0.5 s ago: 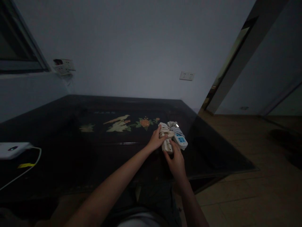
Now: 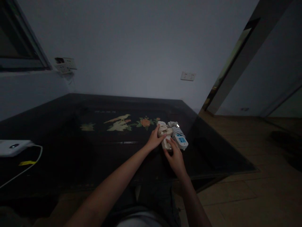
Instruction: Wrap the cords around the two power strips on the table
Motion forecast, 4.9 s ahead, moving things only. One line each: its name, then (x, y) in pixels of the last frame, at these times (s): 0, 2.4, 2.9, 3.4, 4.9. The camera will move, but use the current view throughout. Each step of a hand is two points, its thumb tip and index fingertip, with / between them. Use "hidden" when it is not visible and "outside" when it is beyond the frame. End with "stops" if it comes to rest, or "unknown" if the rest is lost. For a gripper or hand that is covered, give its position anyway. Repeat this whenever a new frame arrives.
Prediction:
left hand: (166, 135)/(160, 124) (146, 126)/(148, 124) stops
right hand: (165, 149)/(166, 140) (131, 132)/(128, 131) stops

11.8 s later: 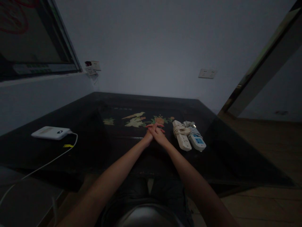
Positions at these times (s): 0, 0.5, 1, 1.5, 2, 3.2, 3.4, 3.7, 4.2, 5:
left hand: (158, 122)/(164, 125) (158, 123)/(165, 125) (158, 122)/(165, 125) (158, 123)/(164, 126) (158, 123)/(165, 125) (159, 123)/(164, 124) (159, 123)/(164, 125) (158, 124)/(164, 124) (159, 124)/(164, 127) (166, 133)/(166, 134)
right hand: (149, 128)/(145, 128) (149, 128)/(145, 128) (148, 128)/(145, 128) (148, 128)/(145, 128) (148, 128)/(145, 128) (149, 128)/(146, 126) (148, 128)/(146, 126) (149, 128)/(146, 125) (152, 133)/(153, 127) (179, 140)/(185, 134)

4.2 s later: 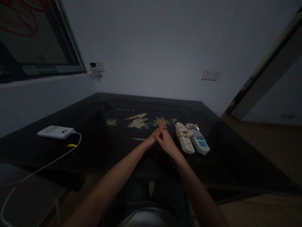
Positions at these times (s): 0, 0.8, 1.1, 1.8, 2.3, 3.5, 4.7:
cream-white power strip with cord: (184, 138) (184, 136) (182, 136) (160, 116) (161, 125) (161, 125) (163, 127)
left hand: (162, 126)/(167, 129) (168, 135)/(168, 136) (172, 139)/(172, 142) (162, 127)/(163, 123) (163, 135)/(162, 130) (164, 138)/(162, 130) (164, 136)/(162, 134)
right hand: (155, 134)/(155, 128) (182, 143)/(188, 137) (183, 142)/(189, 137) (166, 134)/(170, 120) (166, 127)/(166, 120) (164, 129)/(166, 123) (161, 132)/(160, 128)

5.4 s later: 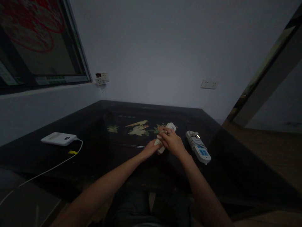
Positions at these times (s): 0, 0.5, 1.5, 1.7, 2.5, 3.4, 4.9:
cream-white power strip with cord: (166, 137) (164, 145) (163, 147) (163, 148) (156, 130) (158, 138) (160, 145)
left hand: (163, 144)/(163, 143) (155, 143)/(156, 147) (153, 146)/(154, 144) (154, 147)/(154, 144) (146, 131)/(147, 131) (147, 133)/(147, 133) (149, 135)/(149, 136)
right hand: (162, 139)/(158, 135) (168, 135)/(167, 131) (168, 137)/(167, 135) (168, 137)/(167, 135) (168, 140)/(167, 139) (180, 130)/(179, 129) (185, 126)/(183, 124)

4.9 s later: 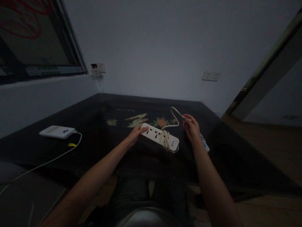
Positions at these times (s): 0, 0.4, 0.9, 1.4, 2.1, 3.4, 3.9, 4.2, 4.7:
cream-white power strip with cord: (160, 137) (159, 129) (146, 117) (155, 130) (155, 127) (152, 126) (143, 117) (147, 122) (154, 128)
left hand: (149, 128)/(149, 129) (145, 124)/(146, 122) (137, 119)/(136, 118) (145, 124)/(145, 123) (140, 121)/(142, 121) (138, 118)/(140, 120) (133, 117)/(132, 118) (137, 119)/(137, 119) (140, 120)/(141, 121)
right hand: (185, 119)/(183, 116) (173, 128)/(170, 127) (169, 133)/(167, 134) (186, 118)/(184, 117) (172, 126)/(171, 126) (173, 124)/(171, 124) (171, 128)/(169, 128) (181, 121)/(179, 120) (181, 120)/(180, 119)

